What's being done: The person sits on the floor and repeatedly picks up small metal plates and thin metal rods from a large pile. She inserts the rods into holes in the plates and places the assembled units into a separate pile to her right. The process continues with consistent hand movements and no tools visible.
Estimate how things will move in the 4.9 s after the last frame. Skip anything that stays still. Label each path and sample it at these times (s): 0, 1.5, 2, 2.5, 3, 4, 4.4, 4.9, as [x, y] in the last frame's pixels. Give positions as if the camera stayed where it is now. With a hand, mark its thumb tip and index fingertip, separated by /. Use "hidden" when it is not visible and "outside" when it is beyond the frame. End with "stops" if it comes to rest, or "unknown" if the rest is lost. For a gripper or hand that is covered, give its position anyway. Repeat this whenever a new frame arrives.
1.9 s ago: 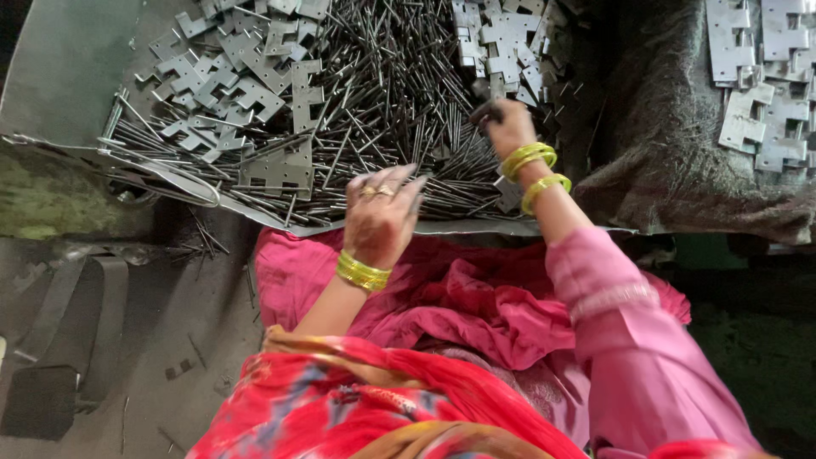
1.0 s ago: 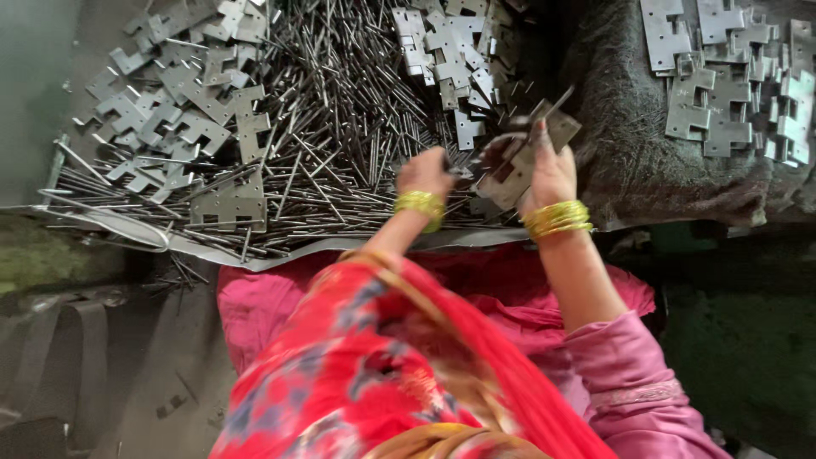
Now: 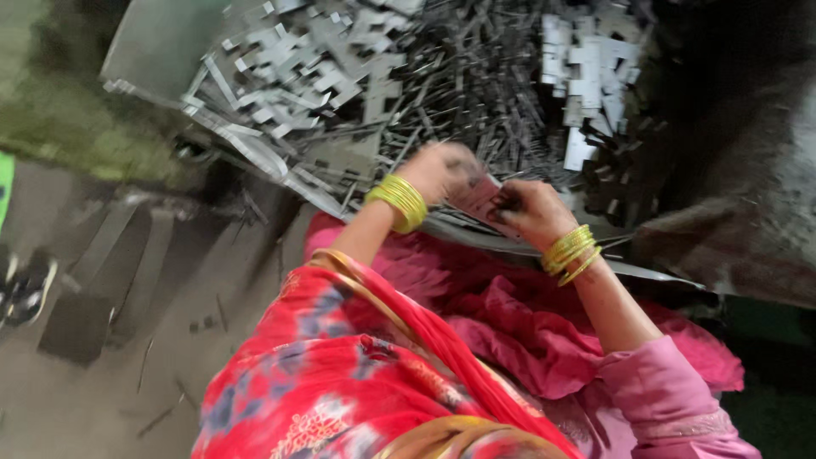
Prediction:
notched metal hinge plate: hidden hidden [674, 112] [623, 208] [514, 194] [730, 69] hidden hidden
thin metal rod: hidden hidden hidden [631, 192] [505, 171] hidden hidden hidden
notched metal hinge plate: [344, 156] [344, 156] [344, 156] [344, 156] [344, 156] [313, 157] [421, 143] [549, 127]
left hand: [468, 178]/[474, 170] [447, 177]/[449, 169] [564, 185]/[563, 185] [547, 188]/[554, 179] [485, 198]/[474, 189] [343, 187]/[324, 173] [312, 140]/[306, 112] [473, 207]/[482, 176]
right hand: [492, 217]/[491, 202] [514, 156]/[533, 142] [665, 90]/[656, 99] [648, 177]/[635, 171] [514, 165]/[509, 162] [727, 91]/[758, 82] [779, 46]/outside [536, 137]/[532, 135]

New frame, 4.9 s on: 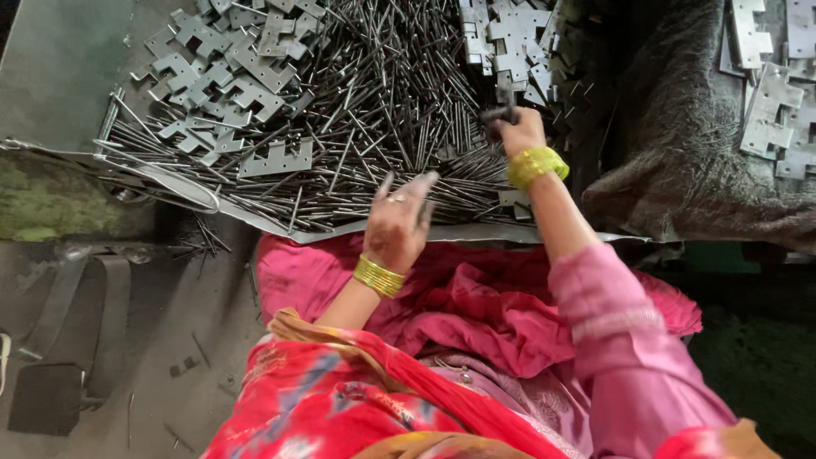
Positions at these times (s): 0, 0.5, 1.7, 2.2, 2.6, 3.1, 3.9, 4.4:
notched metal hinge plate: [502, 108] [537, 64] [478, 175] [475, 176] [489, 175] [451, 196] hidden hidden
notched metal hinge plate: [277, 159] [277, 159] [277, 159] [277, 159] [277, 159] [277, 159] [300, 116] [482, 116]
left hand: [430, 201]/[433, 169] [456, 190]/[450, 193] [478, 158]/[479, 123] [449, 182]/[459, 172] [486, 149]/[479, 135] [432, 217]/[428, 206] [307, 129]/[302, 108] [422, 148]/[415, 128]
right hand: [491, 121]/[487, 119] [551, 85]/[562, 74] [489, 147]/[467, 152] [487, 148]/[461, 151] [534, 139]/[488, 142] [464, 160]/[487, 127] [742, 10]/outside [479, 136]/[473, 131]

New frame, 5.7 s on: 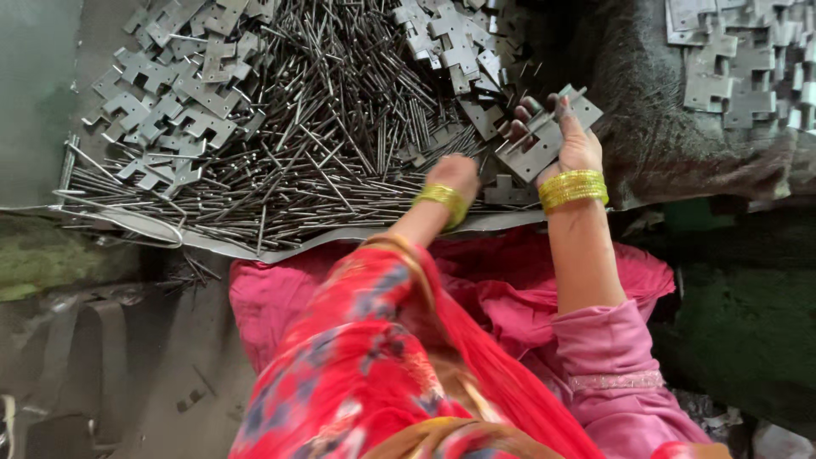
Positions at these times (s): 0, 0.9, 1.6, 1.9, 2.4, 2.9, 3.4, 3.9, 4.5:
notched metal hinge plate: [548, 136] [367, 211] [502, 85] hidden hidden hidden hidden hidden hidden
thin metal rod: [546, 121] [384, 174] hidden hidden hidden hidden hidden hidden hidden
notched metal hinge plate: hidden hidden hidden hidden [487, 101] [470, 162] [539, 150] [424, 203] [382, 242]
thin metal rod: hidden hidden hidden hidden hidden hidden [525, 159] [423, 186] hidden
left hand: [471, 175]/[465, 176] [384, 214]/[362, 200] [215, 144]/[217, 151] [261, 133]/[250, 127] [397, 183]/[393, 164] [418, 138]/[415, 139] [404, 123]/[392, 124] [418, 171]/[413, 150] [360, 249]/[369, 225]
right hand: [562, 103]/[551, 102] [387, 182]/[385, 175] [531, 105]/[539, 94] outside [453, 118]/[443, 100] [486, 156]/[485, 160] [544, 123]/[533, 126] [437, 163]/[403, 171] [413, 232]/[398, 205]

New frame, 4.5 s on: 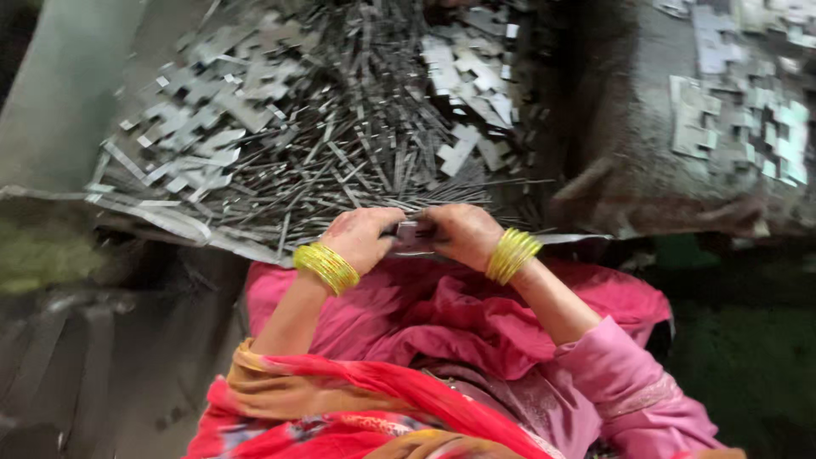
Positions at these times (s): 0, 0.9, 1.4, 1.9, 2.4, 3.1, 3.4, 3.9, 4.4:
left hand: [391, 238]/[400, 219] [417, 202]/[411, 183] [419, 197]/[416, 193] [418, 201]/[414, 201] [417, 201]/[413, 200] [408, 200]/[404, 196] [410, 203]/[406, 198] [416, 207]/[412, 201] [243, 192]/[200, 224]
right hand: [439, 229]/[428, 203] [516, 166]/[527, 123] [442, 226]/[449, 225] [440, 222]/[447, 218] [436, 221]/[443, 217] [425, 227]/[433, 222] [427, 226]/[436, 223] [434, 223]/[441, 225] [444, 214]/[455, 222]

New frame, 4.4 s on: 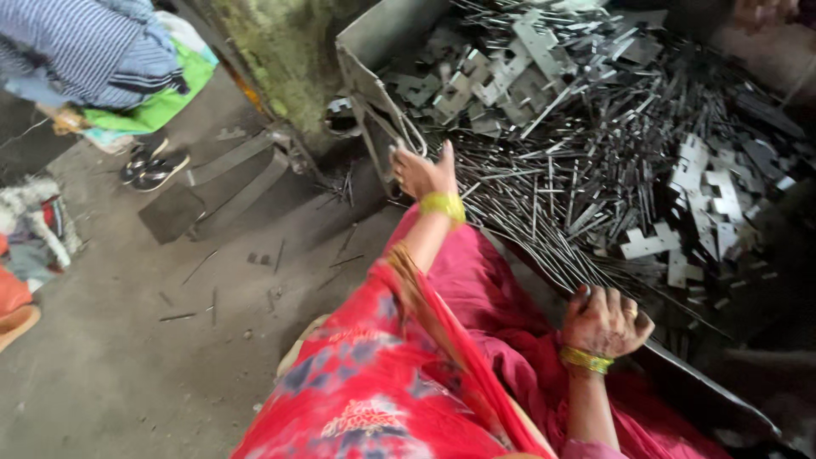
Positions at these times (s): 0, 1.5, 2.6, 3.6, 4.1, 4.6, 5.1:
long bent metal strip: [402, 125] [395, 75] [506, 87] [432, 105] [398, 153] [418, 138] [418, 138]
left hand: [446, 146]/[399, 145] [412, 138]/[407, 135] [447, 177]/[419, 153] [428, 187]/[422, 174] [414, 178]/[400, 164] [535, 181]/[558, 170] [658, 287]/[654, 271]
right hand: [588, 286]/[590, 300] [536, 320]/[525, 304] [535, 145]/[539, 117] [466, 180]/[476, 130] [509, 166]/[510, 160] [538, 209]/[549, 190] [711, 330]/[688, 315]

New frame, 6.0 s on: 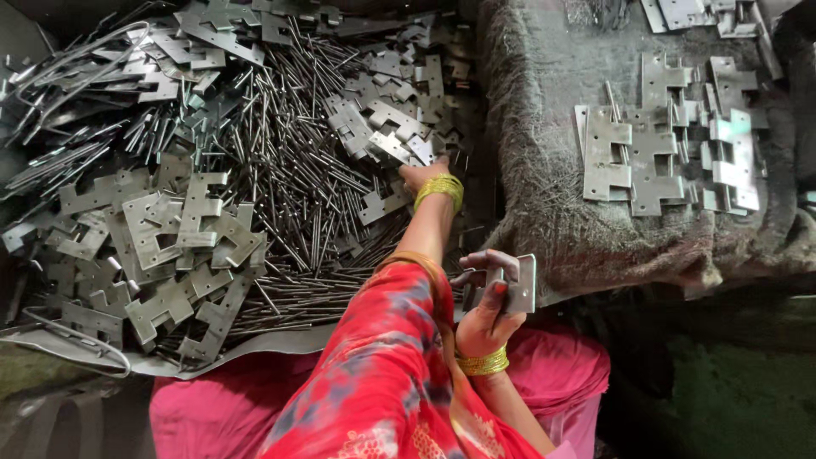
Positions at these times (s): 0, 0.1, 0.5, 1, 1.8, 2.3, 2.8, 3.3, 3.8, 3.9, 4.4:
notched metal hinge plate: [510, 284] [503, 285] [514, 273] hidden hidden [460, 243] [441, 244] [416, 252] [355, 277] [393, 233] hidden
thin metal rod: hidden hidden hidden hidden hidden [449, 240] [433, 240] [397, 236] hidden hidden hidden
notched metal hinge plate: hidden hidden hidden hidden hidden hidden [368, 222] [376, 256] [338, 263] [388, 213] hidden
notched metal hinge plate: [200, 209] [200, 209] [200, 209] [200, 209] [200, 209] [200, 209] [200, 209] [200, 209] [200, 209] [200, 209] [241, 217]
left hand: [448, 156]/[415, 168] [443, 159]/[408, 163] [388, 167]/[362, 150] [237, 245]/[244, 228] [356, 204]/[362, 199] [370, 195]/[364, 191] [356, 224]/[357, 213] [392, 262]/[384, 248] [319, 263]/[307, 243] [260, 239]/[263, 250] [262, 232]/[257, 214]
right hand: [503, 284]/[486, 254] [496, 282]/[481, 254] [511, 269]/[496, 244] [390, 241]/[394, 237] [426, 243]/[420, 229] [456, 219]/[444, 214] [430, 224]/[426, 216] [410, 239]/[402, 228] [379, 288]/[375, 270] [406, 244]/[410, 229] [556, 63]/[607, 52]

